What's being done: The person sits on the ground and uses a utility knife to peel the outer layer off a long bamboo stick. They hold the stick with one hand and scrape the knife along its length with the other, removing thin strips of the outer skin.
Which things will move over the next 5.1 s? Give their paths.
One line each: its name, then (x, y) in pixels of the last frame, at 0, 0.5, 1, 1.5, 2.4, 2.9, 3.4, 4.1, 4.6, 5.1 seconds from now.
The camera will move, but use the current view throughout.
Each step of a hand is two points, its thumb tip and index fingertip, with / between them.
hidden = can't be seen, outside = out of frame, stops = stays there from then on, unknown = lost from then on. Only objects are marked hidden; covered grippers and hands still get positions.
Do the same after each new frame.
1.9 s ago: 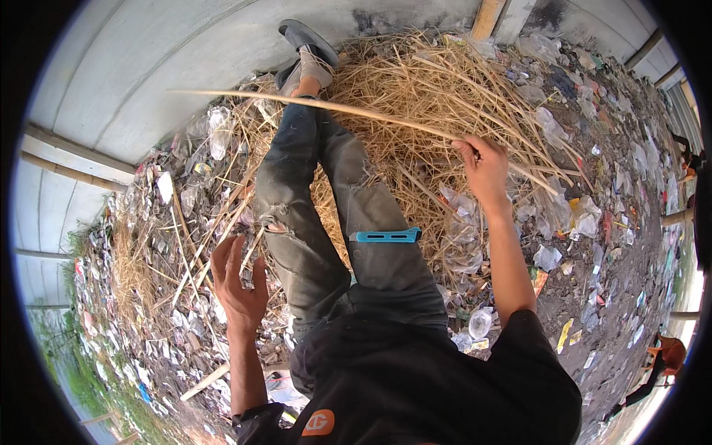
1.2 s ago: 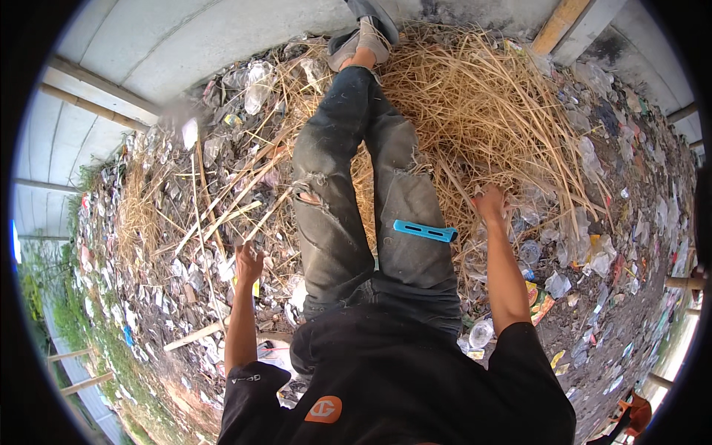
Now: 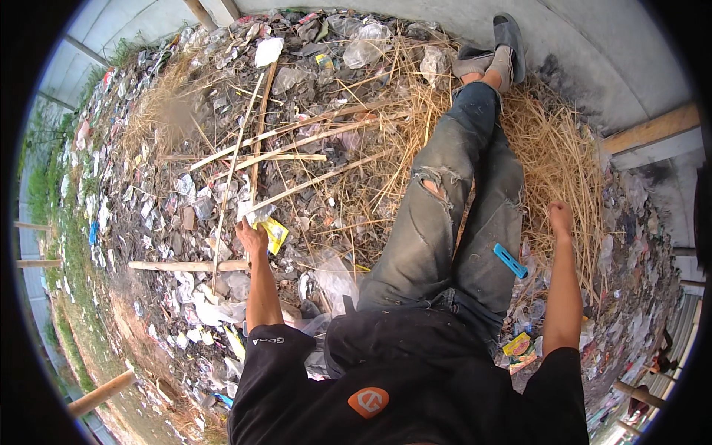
blue utility knife: (510, 260) (510, 260) (510, 260) (510, 260) (510, 260) (510, 260) (510, 260) (520, 259) (495, 290) (533, 267)
long flat bamboo stick: (316, 180) (330, 181) (287, 189) (184, 165) (256, 82) (402, 72) (328, 60) (524, 7) outside outside
left hand: (259, 225)/(243, 217) (287, 210)/(278, 200) (215, 221)/(215, 221) (83, 242)/(78, 242) (73, 210)/(70, 200) (231, 126)/(224, 118) (183, 167)/(178, 166) (368, 52)/(347, 80) unknown
right hand: (553, 206)/(550, 204) (556, 210)/(554, 210) (557, 217)/(555, 215) (549, 201)/(547, 198) (552, 179)/(551, 173) (440, 96)/(441, 72) (648, 147)/(641, 149) (509, 259)/(513, 255) (489, 293)/(491, 290) (525, 265)/(524, 264)

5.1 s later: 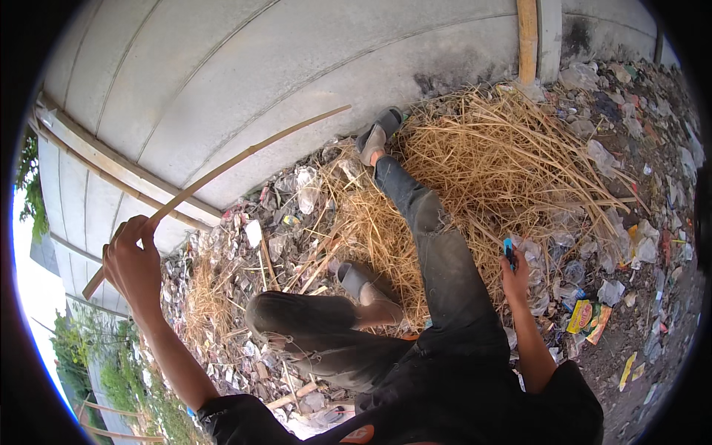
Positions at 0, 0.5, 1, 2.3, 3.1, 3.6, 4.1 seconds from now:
blue utility knife: (510, 254) (388, 168) (220, 170) (376, 146) (361, 172) (374, 197) (380, 197)
long flat bamboo stick: (217, 171) (339, 200) (307, 180) (341, 158) (303, 190) (357, 194) (366, 192)
left hand: (144, 222)/(142, 224) (252, 324)/(258, 326) (313, 349)/(329, 352) (345, 212)/(345, 203) (309, 225)/(312, 211) (356, 211)/(360, 196) (371, 219)/(373, 209)
right hand: (503, 257)/(506, 256) (359, 158)/(356, 150) (223, 194)/(248, 178) (377, 156)/(382, 152) (355, 180)/(372, 184) (366, 205)/(391, 207) (379, 201)/(400, 199)

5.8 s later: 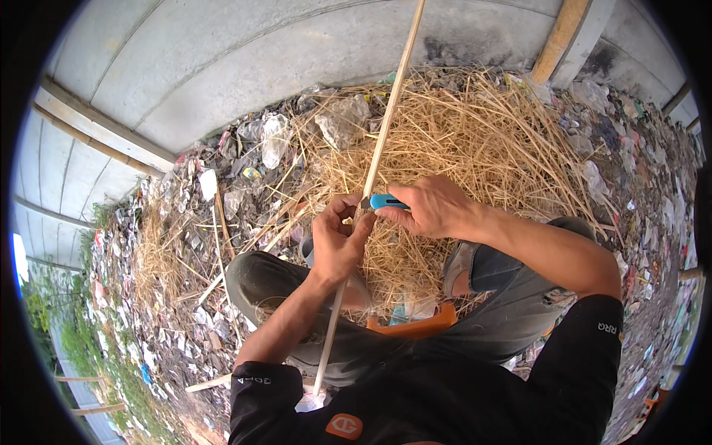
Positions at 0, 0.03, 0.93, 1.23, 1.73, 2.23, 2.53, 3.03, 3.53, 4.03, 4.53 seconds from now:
blue utility knife: (388, 202) (389, 201) (426, 173) (385, 229) (393, 177) (562, 83) (509, 69) (410, 191) (395, 202) (465, 76) (505, 68)
long flat bamboo stick: (369, 185) (370, 184) (362, 182) (368, 189) (367, 195) (408, 248) (333, 186) (379, 171) (379, 177) (398, 192) (407, 201)
left hand: (372, 216)/(365, 199) (372, 215)/(365, 198) (362, 237)/(360, 216) (369, 236)/(367, 214) (365, 245)/(362, 223) (345, 344)/(348, 322) (331, 247)/(326, 237) (375, 201)/(374, 178) (376, 210)/(372, 187) (383, 242)/(385, 220) (385, 253)/(388, 232)
right hand: (383, 215)/(404, 204) (383, 214)/(404, 202) (415, 181)/(441, 189) (385, 240)/(406, 231) (391, 185)/(413, 182) (555, 74)/(557, 98) (500, 66)/(507, 90) (404, 199)/(427, 201) (389, 213)/(412, 207) (456, 77)/(470, 96) (498, 66)/(505, 78)

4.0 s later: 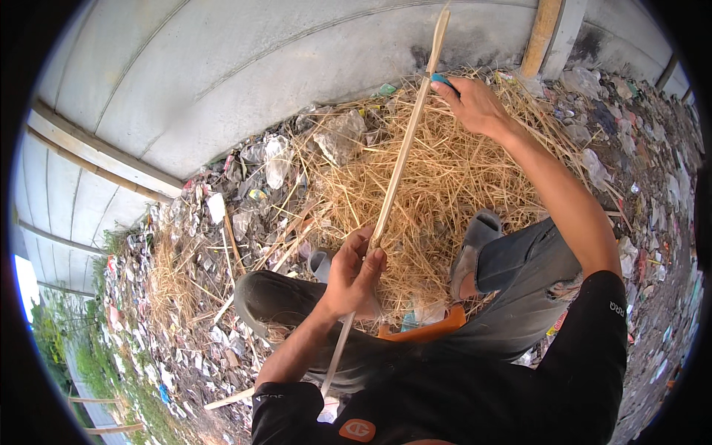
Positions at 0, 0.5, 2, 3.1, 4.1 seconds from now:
blue utility knife: (443, 82) (485, 68) (477, 87) (493, 63) (369, 238)
long flat bamboo stick: (388, 202) (399, 210) (394, 223) (384, 220) (352, 219)
left hand: (378, 251)/(379, 230) (382, 261)/(384, 241) (368, 292)/(367, 276) (352, 286)/(362, 277) (349, 246)/(360, 227)
right hand: (434, 85)/(451, 101) (476, 67)/(486, 78) (469, 92)/(483, 104) (484, 62)/(500, 83) (361, 247)/(391, 245)

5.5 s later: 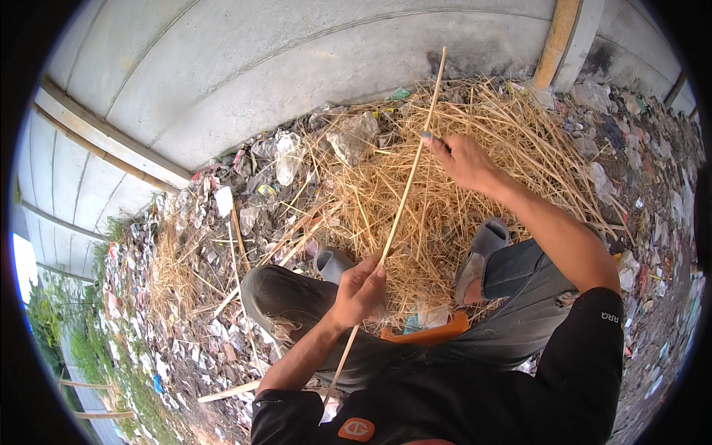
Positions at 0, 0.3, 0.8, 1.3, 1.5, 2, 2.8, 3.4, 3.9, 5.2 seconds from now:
blue utility knife: (434, 140) (552, 76) (482, 158) (389, 238) (390, 238) (474, 106) (484, 103) (443, 142) (494, 100) (495, 103)
long flat bamboo stick: (393, 231) (455, 246) (380, 204) (374, 215) (379, 217) (410, 226) (387, 207) (393, 211) (399, 211) (412, 221)
left hand: (383, 271)/(390, 249) (392, 310)/(406, 288) (363, 268)/(376, 248) (369, 250)/(380, 235) (375, 251)/(386, 239) (386, 281)/(395, 258) (362, 271)/(377, 253) (366, 276)/(377, 255) (368, 282)/(379, 264) (370, 295)/(379, 274)
right hand: (428, 140)/(450, 165) (547, 71)/(554, 94) (480, 161)/(504, 167) (385, 245)/(411, 246) (387, 246)/(412, 244) (467, 108)/(484, 128) (476, 103)/(493, 121) (436, 148)/(459, 162) (487, 101)/(498, 117) (487, 101)/(503, 123)

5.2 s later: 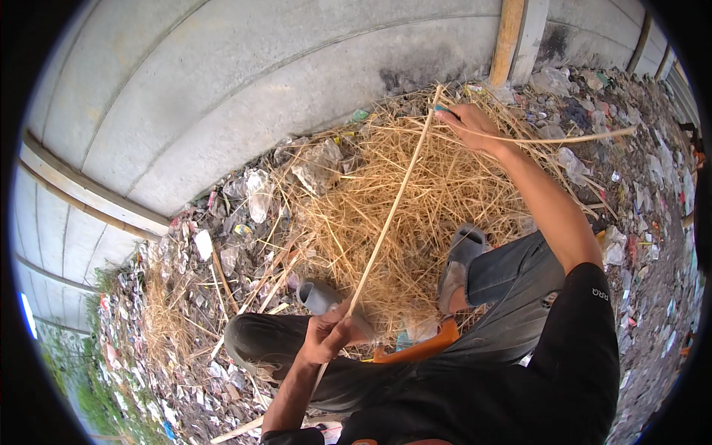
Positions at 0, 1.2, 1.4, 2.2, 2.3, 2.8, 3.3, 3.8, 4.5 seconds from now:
blue utility knife: (446, 112) (402, 143) (390, 169) (366, 262) (365, 269) (430, 106) (384, 178) (367, 233) (441, 117)
long flat bamboo stick: (378, 245) (347, 233) (352, 243) (345, 240) (346, 239) (376, 254) (357, 231) (353, 234) (387, 239)
left hand: (348, 322)/(355, 300) (345, 305)/(346, 285) (352, 310)/(354, 290) (347, 291)/(341, 265) (348, 291)/(341, 263) (358, 326)/(359, 297) (351, 310)/(347, 278) (349, 304)/(343, 275) (361, 351)/(360, 324)
right hand: (438, 113)/(458, 131) (383, 154)/(403, 169) (364, 178)/(377, 189) (356, 272)/(387, 268) (355, 279)/(385, 272) (423, 102)/(438, 136) (372, 182)/(406, 200) (360, 238)/(396, 243) (428, 90)/(403, 113)

